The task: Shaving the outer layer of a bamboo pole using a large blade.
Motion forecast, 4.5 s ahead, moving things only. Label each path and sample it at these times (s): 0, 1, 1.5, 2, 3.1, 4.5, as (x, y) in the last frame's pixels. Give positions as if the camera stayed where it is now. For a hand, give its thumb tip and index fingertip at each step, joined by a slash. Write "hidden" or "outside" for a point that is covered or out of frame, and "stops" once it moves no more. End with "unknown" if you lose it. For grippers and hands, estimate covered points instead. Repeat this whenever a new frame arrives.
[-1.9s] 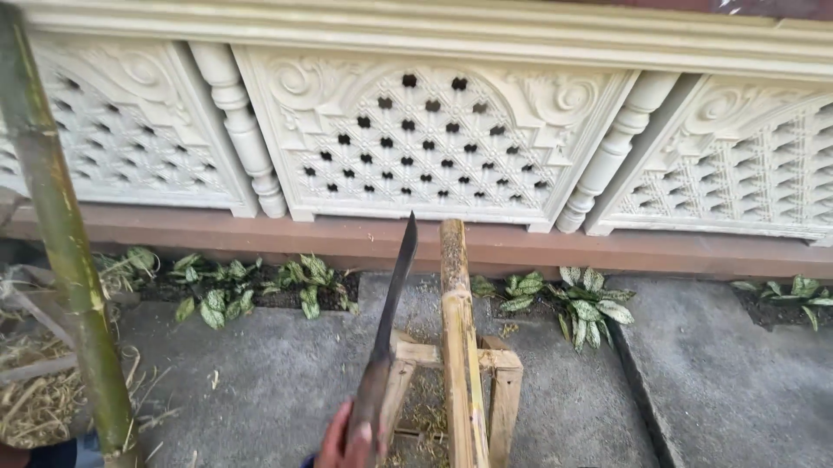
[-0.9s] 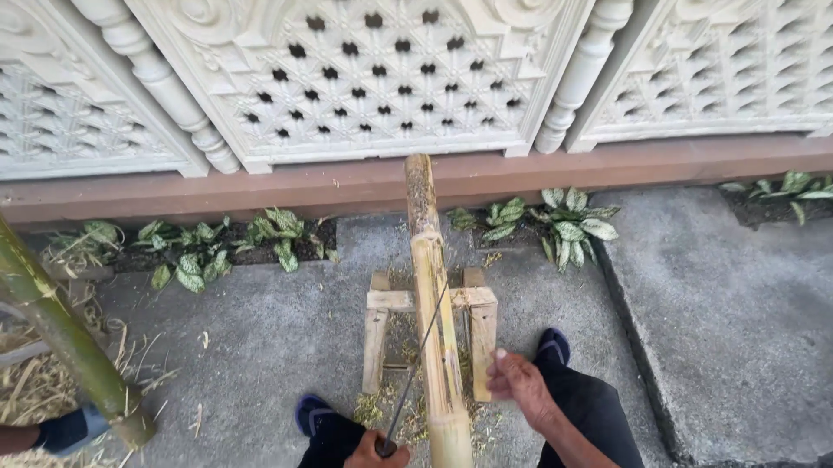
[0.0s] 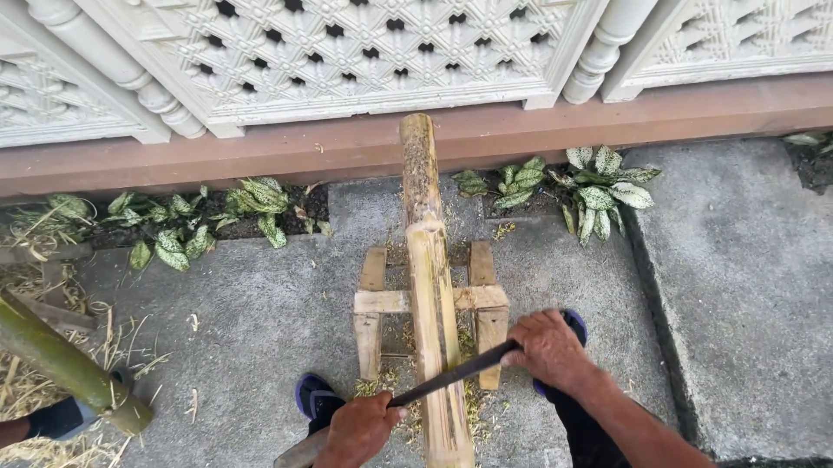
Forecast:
long dark machete with wooden handle: (419, 391) (391, 255) (396, 326) (409, 455) (399, 308) (404, 421)
left hand: (403, 408)/(385, 412) (390, 252)/(366, 264) (389, 332)/(364, 346) outside (396, 314)/(373, 329) (394, 427)/(367, 445)
right hand: (506, 364)/(517, 346) (469, 250)/(487, 238) (471, 318)/(486, 304) (490, 442)/(510, 419) (471, 299)/(488, 286) (481, 407)/(496, 384)

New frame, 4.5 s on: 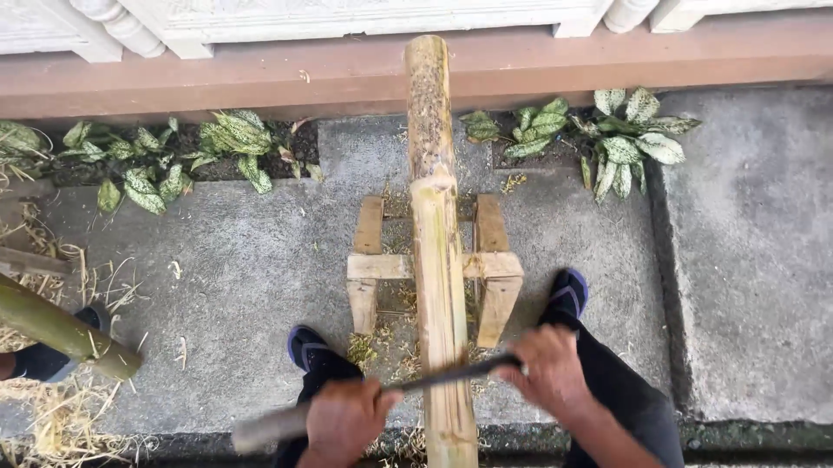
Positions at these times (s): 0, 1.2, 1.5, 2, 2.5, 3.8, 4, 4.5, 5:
long dark machete with wooden handle: (410, 385) (424, 385) (422, 402) (417, 358) (411, 406) (399, 291) (400, 240) (404, 187) (416, 350)
left hand: (399, 392)/(370, 406) (411, 401)/(386, 399) (406, 372)/(384, 371) (418, 384)/(391, 389) (400, 395)/(376, 396) (391, 300)/(363, 309) (392, 248)/(366, 264) (404, 188)/(370, 206) (413, 355)/(382, 367)
right hand: (495, 374)/(511, 349) (505, 352)/(522, 327) (502, 380)/(521, 352) (508, 364)/(528, 339) (489, 419)/(513, 387) (478, 279)/(500, 257) (479, 228)/(493, 213) (483, 179)/(503, 172) (501, 340)/(518, 322)

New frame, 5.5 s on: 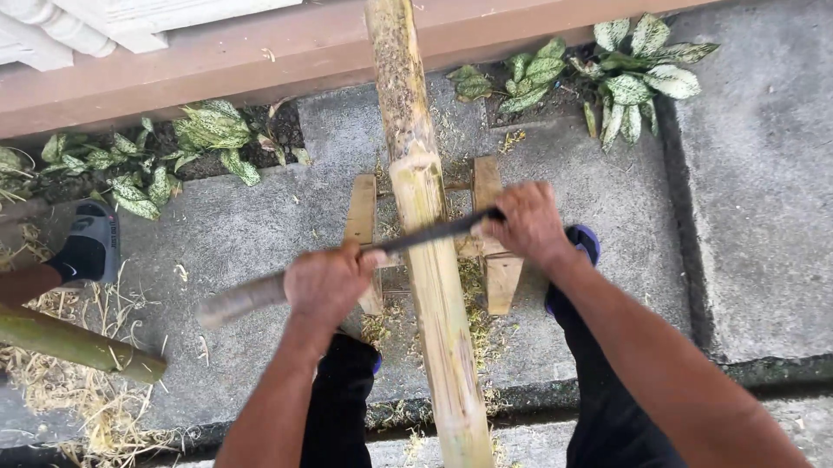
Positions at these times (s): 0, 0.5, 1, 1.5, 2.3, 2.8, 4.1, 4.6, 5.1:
long dark machete with wooden handle: (388, 247) (382, 294) (387, 302) (389, 301) (392, 262) (393, 272) (418, 385) (419, 352) (428, 410)
left hand: (382, 257)/(350, 275) (374, 289)/(343, 313) (377, 307)/(347, 333) (381, 297)/(349, 322) (383, 269)/(358, 277) (385, 279)/(356, 290) (410, 401)/(383, 412) (421, 366)/(390, 380) (424, 418)/(393, 428)
right hand: (474, 228)/(494, 213) (470, 279)/(483, 252) (473, 272)/(488, 254) (478, 280)/(476, 248) (472, 240)/(485, 216) (473, 251)/(487, 233) (499, 369)/(513, 343) (505, 332)/(518, 312) (513, 402)/(530, 376)

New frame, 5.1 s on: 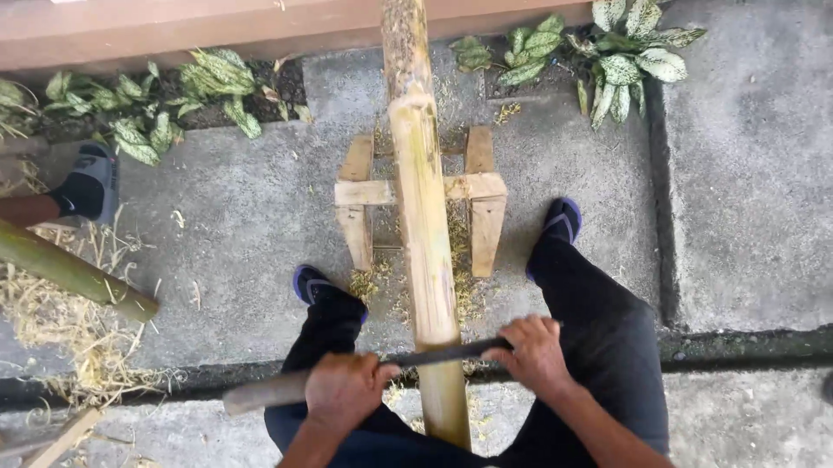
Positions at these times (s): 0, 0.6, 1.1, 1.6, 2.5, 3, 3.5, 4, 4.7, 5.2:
long dark machete with wooden handle: (404, 360) (397, 287) (395, 253) (400, 353) (390, 162) (390, 164) (390, 151) (396, 167) (400, 148) (393, 136)
left hand: (399, 365)/(369, 374) (386, 299)/(360, 311) (385, 263)/(364, 269) (358, 373)/(335, 357) (334, 168)/(316, 180) (321, 170)/(314, 175) (319, 160)/(310, 163) (323, 168)/(321, 178) (335, 162)/(329, 168) (329, 115)/(325, 129)
right hand: (485, 358)/(503, 335) (471, 282)/(498, 264) (473, 245)/(489, 226) (499, 343)/(508, 328) (483, 152)/(495, 126) (487, 157)/(498, 129) (484, 153)/(495, 123) (487, 142)/(499, 120) (484, 130)/(498, 110) (488, 90)/(501, 61)

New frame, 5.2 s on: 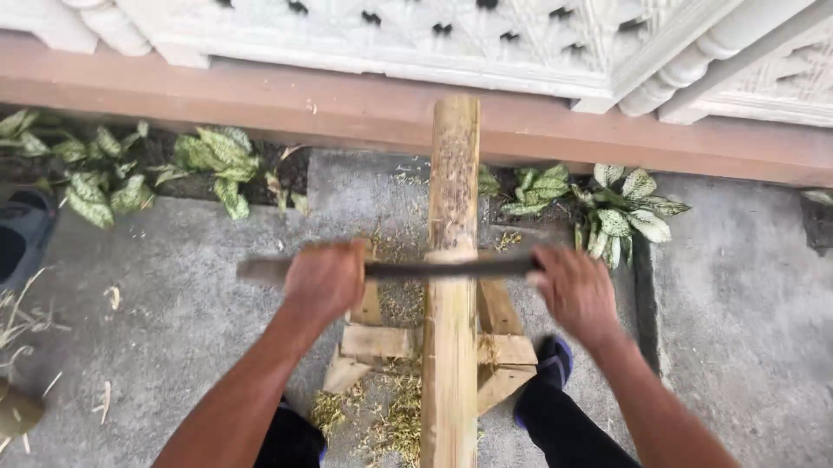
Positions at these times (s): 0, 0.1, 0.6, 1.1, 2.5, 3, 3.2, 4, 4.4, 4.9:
long dark machete with wooden handle: (416, 270) (422, 279) (418, 250) (408, 373) (405, 332) (406, 256) (405, 274) (430, 399) (432, 400) (431, 386)
pale shaved bamboo pole: (449, 364) (449, 364) (449, 364) (449, 364) (449, 364) (449, 364) (449, 364) (431, 357) (442, 360) (468, 383)
left hand: (349, 233)/(341, 246) (350, 270)/(338, 276) (352, 247)/(350, 246) (320, 365)/(316, 373) (316, 344)/(313, 348) (332, 262)/(325, 273) (331, 300)/(323, 303) outside/(357, 462) (358, 453)/(351, 430) (383, 433)/(371, 415)
right hand: (524, 252)/(535, 222) (522, 287)/(535, 252) (507, 252)/(526, 226) (506, 378)/(519, 347) (509, 335)/(519, 296) (507, 252)/(514, 223) (496, 270)/(504, 242) outside/(431, 443) outside/(455, 436) outside/(466, 428)

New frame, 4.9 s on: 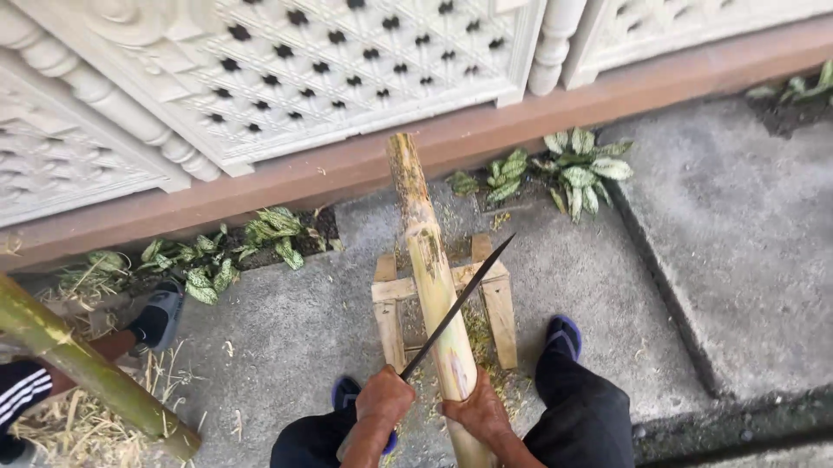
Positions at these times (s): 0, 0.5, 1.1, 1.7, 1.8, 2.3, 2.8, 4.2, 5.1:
long dark machete with wooden handle: (432, 339) (418, 337) (413, 319) (408, 333) (408, 315) (406, 289) (403, 269) (405, 320) (407, 314)
pale shaved bamboo pole: (441, 312) (430, 325) stops
left hand: (402, 380)/(393, 374) (380, 368)/(374, 366) (367, 352)/(355, 350) (360, 349)/(355, 338) (354, 326)/(351, 330) (352, 302)/(349, 301) (350, 284)/(348, 288) (353, 328)/(346, 325) (356, 335)/(344, 332)
right hand: (441, 406)/(472, 367) (513, 304)/(518, 300) (517, 261)/(501, 278) (517, 271)/(502, 287) (517, 264)/(503, 281) (514, 237)/(502, 249) (503, 211)/(493, 225) (518, 261)/(507, 276) (517, 262)/(508, 271)

